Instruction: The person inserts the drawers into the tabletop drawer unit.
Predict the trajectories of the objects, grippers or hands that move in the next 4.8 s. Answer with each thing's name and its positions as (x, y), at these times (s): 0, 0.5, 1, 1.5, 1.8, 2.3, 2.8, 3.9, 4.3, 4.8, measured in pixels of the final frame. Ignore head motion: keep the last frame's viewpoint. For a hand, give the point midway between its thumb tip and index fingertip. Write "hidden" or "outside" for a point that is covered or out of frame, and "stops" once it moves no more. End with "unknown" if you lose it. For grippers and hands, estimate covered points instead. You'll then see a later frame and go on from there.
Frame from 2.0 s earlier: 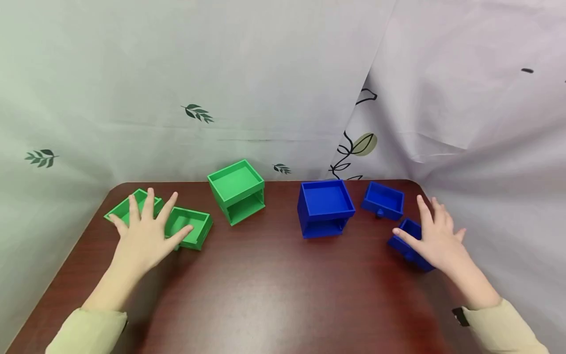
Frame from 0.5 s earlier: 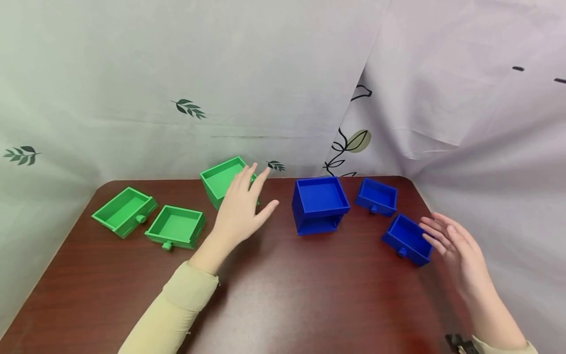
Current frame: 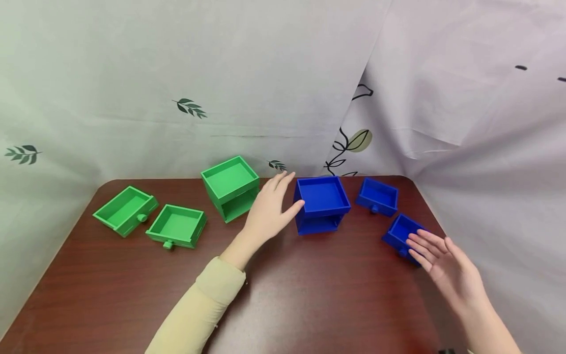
blue drawer with knob: (404, 235) (404, 235) (404, 235) (404, 235) (404, 235) (404, 235) (413, 237) (399, 229) (384, 231) (370, 236)
right hand: (433, 236) (412, 248) (401, 256) (401, 256) (405, 256) (405, 253) (405, 249) (394, 249) (381, 253) (367, 259)

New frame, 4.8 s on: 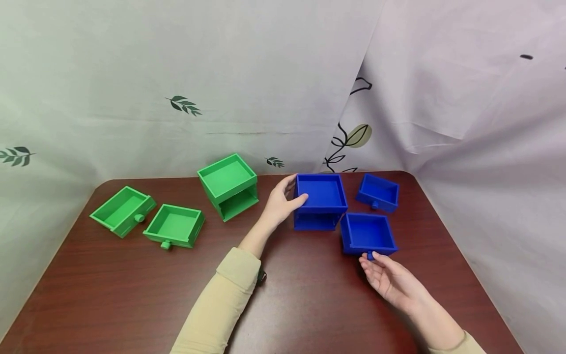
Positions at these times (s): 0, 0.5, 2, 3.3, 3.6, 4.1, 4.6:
blue drawer with knob: (369, 235) (352, 239) (323, 234) (322, 227) (322, 223) (321, 215) (321, 215)
right hand: (367, 258) (352, 263) (322, 256) (319, 245) (318, 237) (316, 221) (316, 220)

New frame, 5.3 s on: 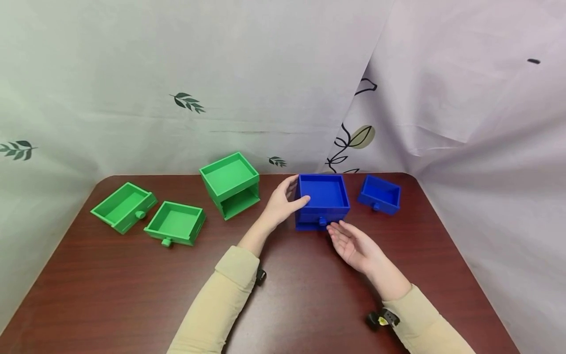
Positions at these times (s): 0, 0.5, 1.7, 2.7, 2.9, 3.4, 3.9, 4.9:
blue drawer with knob: (380, 195) (380, 195) (380, 195) (381, 192) (382, 191) (383, 193) (384, 198) (375, 217)
right hand: (335, 224) (361, 219) (375, 207) (377, 203) (378, 203) (379, 204) (381, 211) (375, 235)

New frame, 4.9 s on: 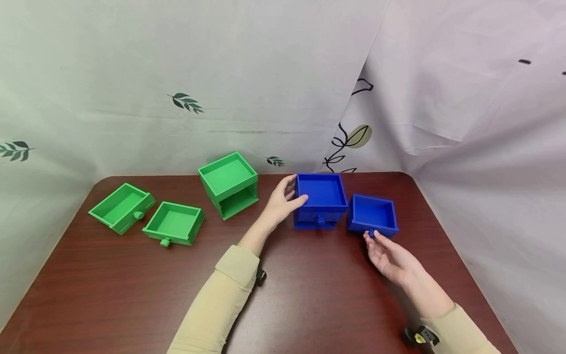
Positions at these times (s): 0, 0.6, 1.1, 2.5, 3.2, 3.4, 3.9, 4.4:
blue drawer with knob: (372, 215) (368, 237) (350, 246) (320, 239) (320, 237) (320, 235) (318, 232) (318, 230)
right hand: (372, 233) (366, 259) (350, 269) (319, 259) (319, 257) (318, 255) (315, 249) (315, 243)

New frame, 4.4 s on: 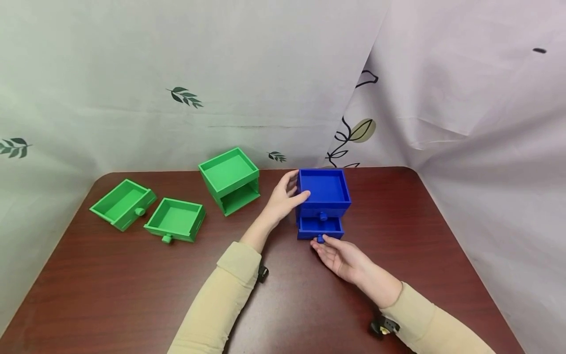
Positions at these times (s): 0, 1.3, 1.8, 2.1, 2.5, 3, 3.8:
right hand: (317, 240) (317, 225) (317, 226) (320, 228) (324, 231) (324, 232) (313, 219)

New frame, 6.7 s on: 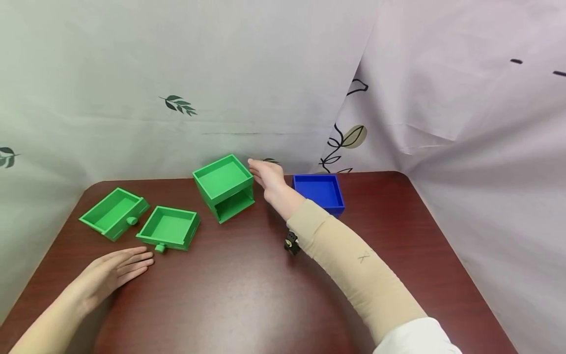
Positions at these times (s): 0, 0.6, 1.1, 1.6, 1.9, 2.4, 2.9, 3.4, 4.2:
green drawer unit: (225, 187) (225, 187) (224, 187) (224, 191) (224, 192) (226, 197) (227, 201) (227, 204) hidden
green drawer with knob: (169, 228) (169, 228) (169, 228) (169, 228) (169, 228) (169, 229) (166, 234) (170, 242) (167, 249)
left hand: (129, 253) (139, 250) (144, 251) (145, 251) (145, 252) (148, 254) (154, 258) (156, 267) (154, 279)
right hand: (245, 161) (237, 161) (234, 158) (234, 161) (234, 164) (237, 171) (240, 180) (244, 185) unknown

